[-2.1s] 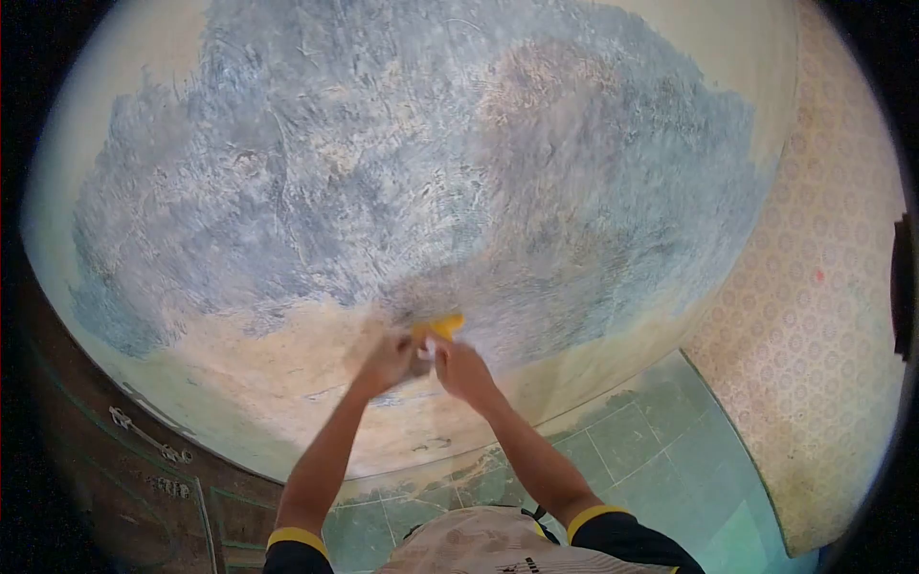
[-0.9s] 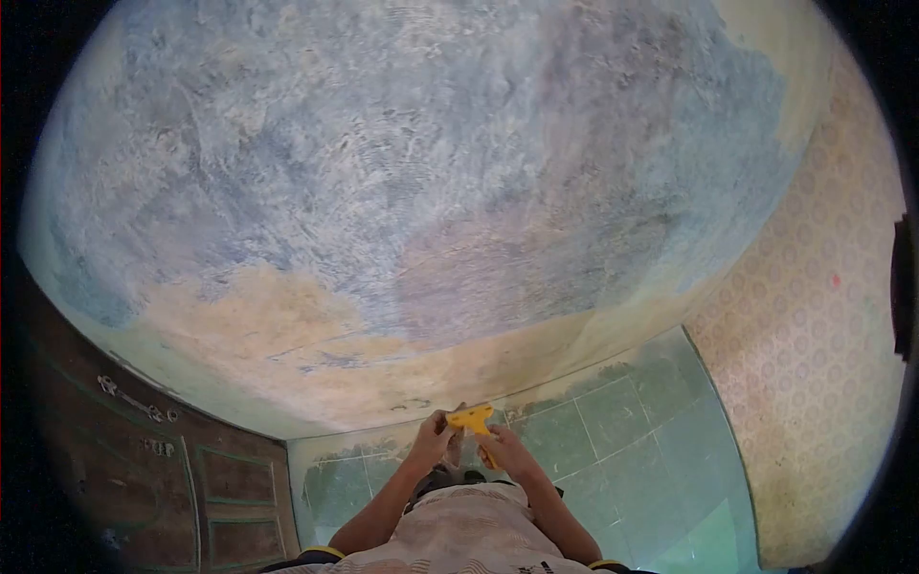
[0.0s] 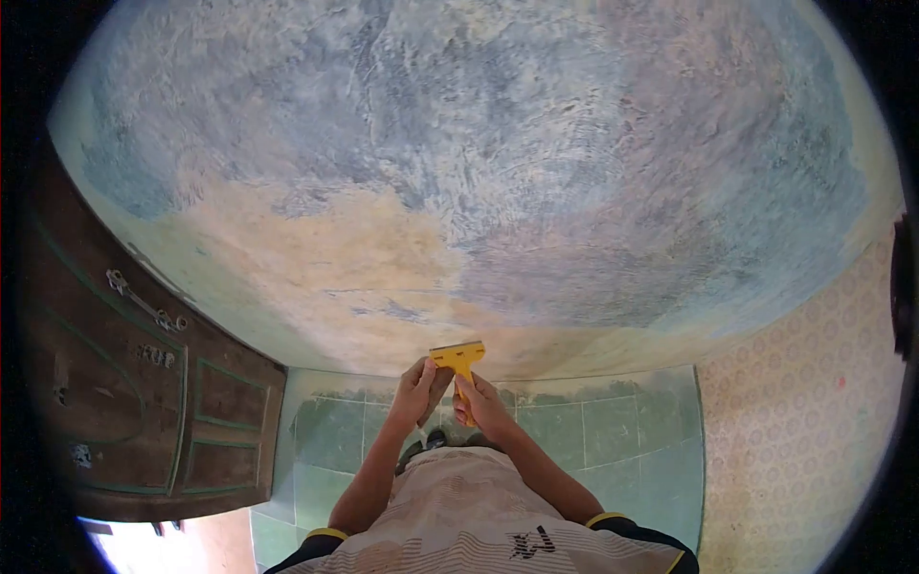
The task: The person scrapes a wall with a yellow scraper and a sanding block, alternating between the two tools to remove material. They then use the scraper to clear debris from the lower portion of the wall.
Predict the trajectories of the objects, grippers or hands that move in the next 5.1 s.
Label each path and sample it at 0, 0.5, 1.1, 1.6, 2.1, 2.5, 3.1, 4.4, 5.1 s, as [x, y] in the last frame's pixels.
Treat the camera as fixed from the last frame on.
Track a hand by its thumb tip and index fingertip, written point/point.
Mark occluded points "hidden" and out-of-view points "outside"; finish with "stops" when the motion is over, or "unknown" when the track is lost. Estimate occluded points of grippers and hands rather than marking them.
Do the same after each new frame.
yellow scraper: [459, 360] [461, 299] [471, 229] [471, 234] [493, 218] [495, 217] [502, 216] [504, 209] [502, 203]
sanding block: [435, 392] [429, 340] [440, 300] [438, 303] [454, 294] [456, 289] [471, 293] [469, 290] [466, 287]
left hand: [431, 360]/[443, 363] [433, 300]/[445, 316] [436, 227]/[456, 243] [440, 229]/[456, 242] [465, 221]/[474, 234] [466, 219]/[478, 232] [473, 215]/[485, 232] [475, 210]/[484, 225] [472, 205]/[482, 222]
right hand: [460, 376]/[457, 390] [458, 310]/[448, 329] [462, 245]/[451, 254] [459, 250]/[448, 259] [486, 231]/[471, 246] [488, 228]/[472, 241] [495, 228]/[484, 235] [500, 220]/[481, 234] [491, 213]/[477, 220]

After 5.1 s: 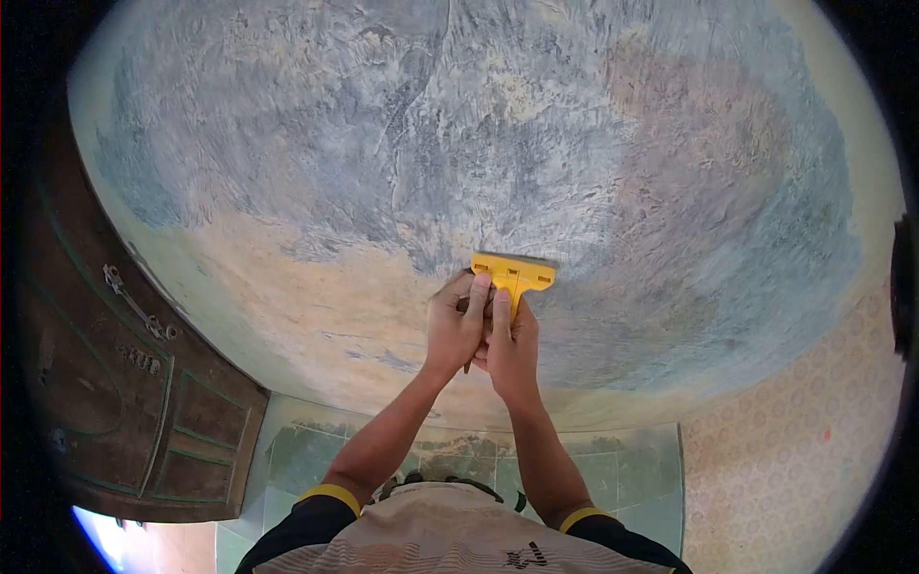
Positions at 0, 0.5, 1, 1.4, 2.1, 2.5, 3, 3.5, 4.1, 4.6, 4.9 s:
yellow scraper: [513, 278] [515, 275] [515, 278] [516, 265] [518, 259] [514, 279] [503, 287] [501, 276] [505, 291] [498, 288] [499, 287]
sanding block: [470, 356] [470, 356] [466, 357] [464, 349] [465, 346] [461, 360] [458, 364] [462, 359] [470, 371] [460, 363] [450, 361]
left hand: [484, 278]/[491, 294] [485, 278]/[491, 293] [485, 277]/[487, 292] [483, 265]/[489, 284] [487, 257]/[489, 276] [485, 269]/[486, 287] [475, 286]/[482, 303] [467, 277]/[480, 293] [477, 290]/[488, 310] [470, 283]/[477, 301] [468, 281]/[472, 303]
right hand: [502, 289]/[487, 292] [509, 287]/[491, 295] [508, 288]/[490, 294] [506, 282]/[488, 293] [507, 276]/[487, 282] [509, 289]/[490, 293] [496, 302]/[480, 307] [489, 298]/[482, 296] [496, 306]/[485, 308] [487, 304]/[477, 307] [488, 300]/[472, 309]

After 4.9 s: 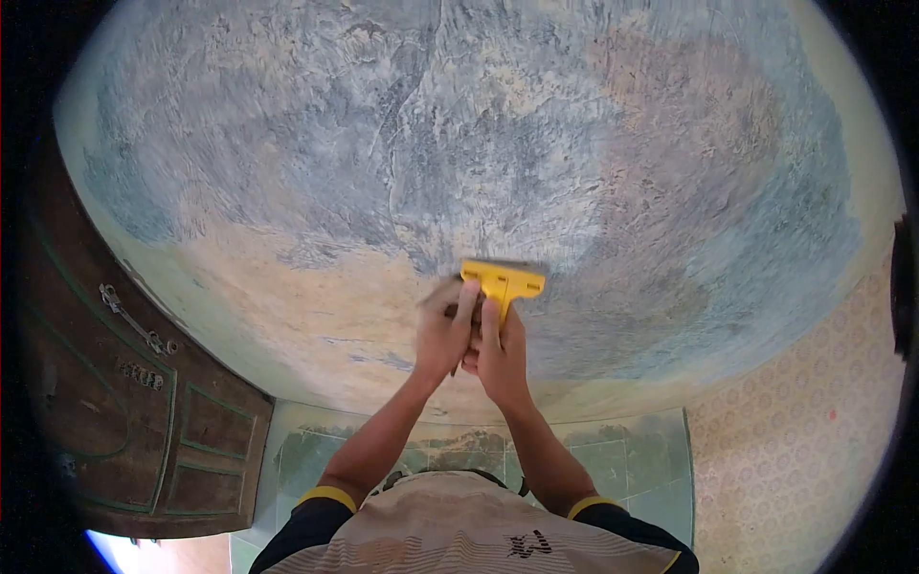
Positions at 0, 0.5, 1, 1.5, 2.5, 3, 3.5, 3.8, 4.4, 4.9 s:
yellow scraper: [503, 286] [508, 267] [515, 256] [515, 370] [607, 455] [640, 456] [640, 426] [713, 371] [786, 166] [766, 140]
sanding block: [457, 363] [446, 350] [463, 341] [457, 417] [571, 492] [591, 491] [578, 434] [590, 313] [682, 158] [683, 167]
left hand: [471, 281]/[476, 302] [479, 261]/[479, 282] [484, 253]/[482, 282] [498, 369]/[494, 379] [561, 487]/[563, 477] [600, 488]/[588, 481] [578, 428]/[575, 428] [611, 308]/[591, 299] [665, 153]/[695, 139] [667, 165]/[690, 147]
right hand: [492, 299]/[476, 309] [510, 278]/[491, 302] [506, 271]/[493, 294] [504, 379]/[500, 400] [586, 487]/[592, 485] [625, 471]/[628, 476] [634, 447]/[647, 429] [705, 393]/[726, 365] [767, 205]/[778, 158] [749, 180]/[753, 123]

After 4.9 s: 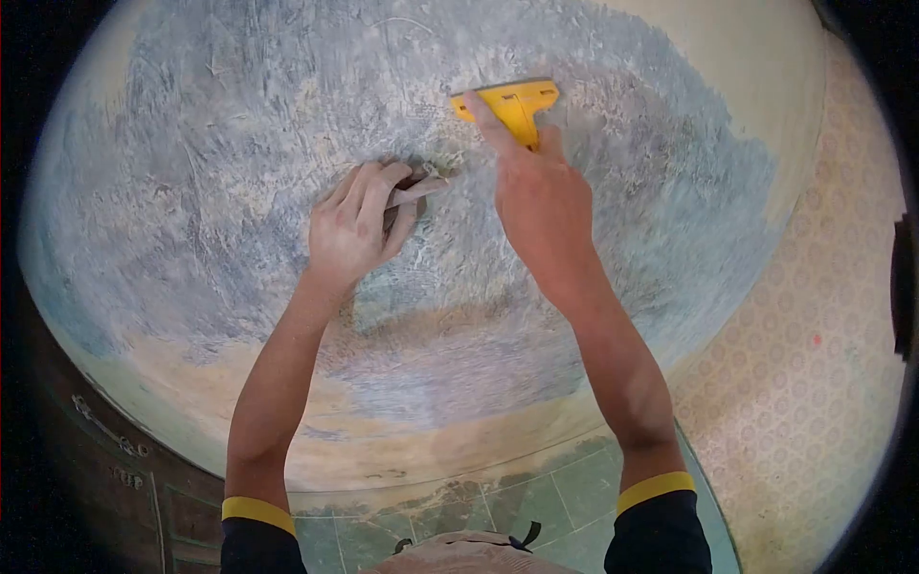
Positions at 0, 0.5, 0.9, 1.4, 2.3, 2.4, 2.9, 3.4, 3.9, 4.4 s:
yellow scraper: [513, 109] [517, 89] [513, 108] [518, 98] [535, 97] [539, 77] [515, 32] outside outside outside
sanding block: [414, 191] [415, 197] [411, 202] [407, 200] [411, 205] [410, 206] [412, 210] [412, 213] [241, 156] [230, 149]
left hand: [404, 196]/[403, 170] [406, 200]/[404, 174] [402, 204]/[396, 182] [402, 203]/[394, 183] [407, 206]/[401, 187] [407, 207]/[402, 187] [406, 209]/[398, 191] [408, 220]/[399, 197] [255, 159]/[243, 136] [238, 150]/[225, 132]
right hand: [515, 162]/[480, 101] [514, 147]/[480, 84] [518, 159]/[476, 93] [510, 141]/[488, 74] [532, 143]/[509, 75] [535, 124]/[505, 52] [517, 65]/[501, 4] [503, 3]/outside outside outside

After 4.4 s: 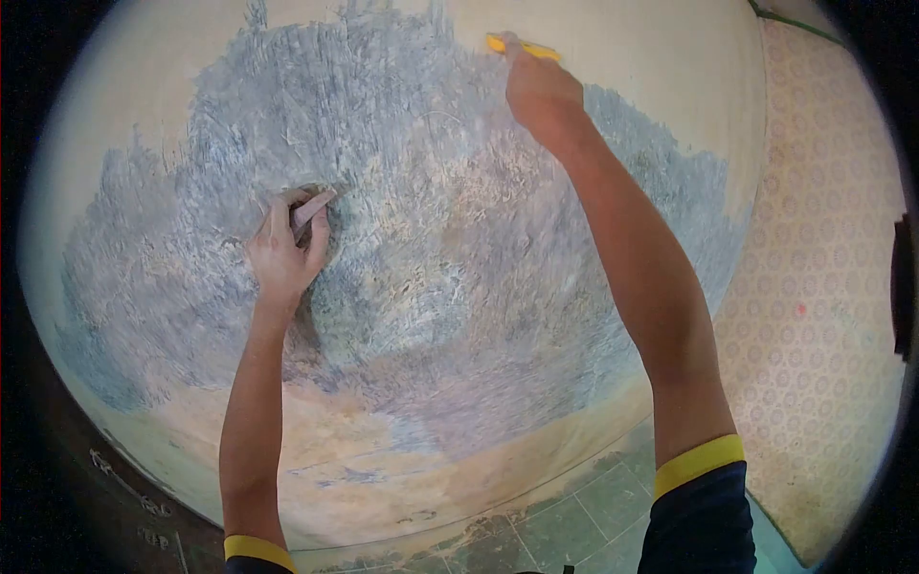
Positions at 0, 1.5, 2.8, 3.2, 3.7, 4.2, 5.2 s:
yellow scraper: [526, 49] [492, 84] [491, 73] [487, 76] [473, 72] [474, 39] [473, 54]
sanding block: [310, 210] [318, 219] [317, 221] [321, 218] [319, 223] stops
right hand: [524, 77]/[507, 36] [501, 84]/[509, 78] [500, 77]/[508, 68] [494, 73]/[501, 66] [487, 73]/[496, 69] [491, 51]/[498, 47] [495, 60]/[498, 56]

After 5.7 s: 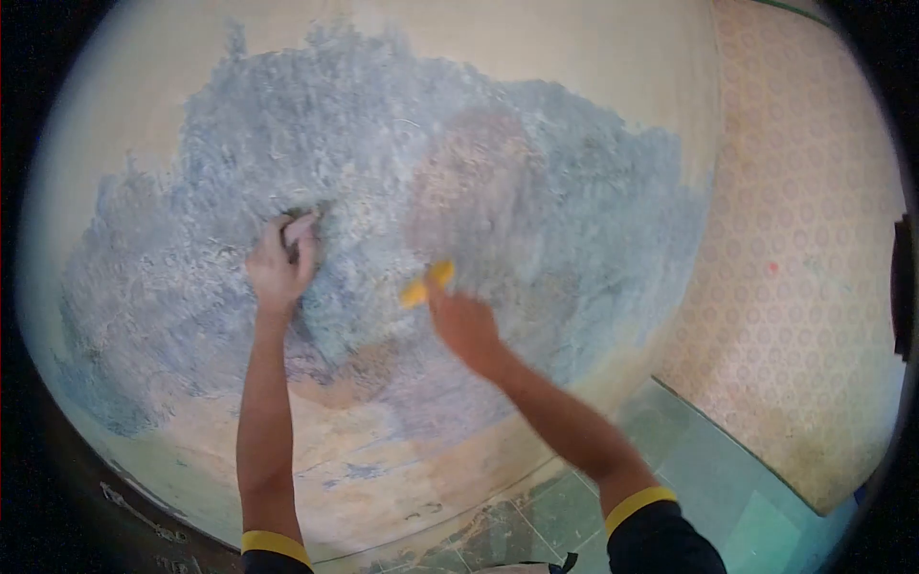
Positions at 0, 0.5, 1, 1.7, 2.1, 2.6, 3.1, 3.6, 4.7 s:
yellow scraper: [429, 283] [509, 545] [528, 498] [617, 398] [627, 359] [649, 211] [654, 146] [653, 141] [648, 136]
sanding block: [299, 227] [436, 502] [474, 523] [569, 415] [624, 359] [658, 241] [648, 181] [645, 173] [643, 172]
left hand: [302, 232]/[291, 221] [435, 492]/[437, 502] [476, 518]/[474, 519] [586, 409]/[576, 414] [626, 354]/[625, 349] [649, 242]/[660, 215] [637, 180]/[653, 153] [638, 173]/[648, 146] [638, 173]/[644, 144]
right hand: [436, 304]/[433, 274] [506, 559]/[509, 559] [531, 505]/[531, 499] [624, 405]/[616, 399] [633, 369]/[629, 359] [655, 233]/[656, 211] [656, 162]/[653, 145] [655, 157]/[649, 144] [649, 153]/[646, 139]

